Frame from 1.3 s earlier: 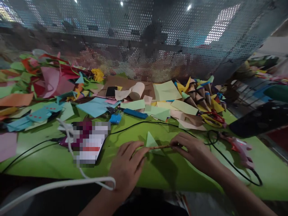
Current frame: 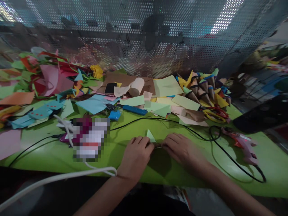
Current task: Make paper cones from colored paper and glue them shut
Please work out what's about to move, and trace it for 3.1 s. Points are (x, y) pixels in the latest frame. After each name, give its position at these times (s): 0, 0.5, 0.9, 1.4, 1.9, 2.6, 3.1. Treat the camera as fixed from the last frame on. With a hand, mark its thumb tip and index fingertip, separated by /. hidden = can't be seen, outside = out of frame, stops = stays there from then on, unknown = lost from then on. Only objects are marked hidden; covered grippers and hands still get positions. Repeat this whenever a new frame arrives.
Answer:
thin orange pencil: (158, 146) (158, 143) (159, 144) (157, 147) (153, 148) (157, 146) (157, 143)
left hand: (151, 148)/(152, 148) (153, 147)/(156, 146) (152, 148)/(155, 147) (150, 155)/(156, 148) (159, 174)/(162, 160) (159, 166)/(159, 151) (154, 154)/(156, 144)
right hand: (164, 145)/(164, 148) (162, 140)/(161, 142) (163, 144)/(160, 144) (161, 146)/(161, 148) (160, 146)/(161, 150) (162, 146)/(160, 149) (165, 144)/(158, 143)

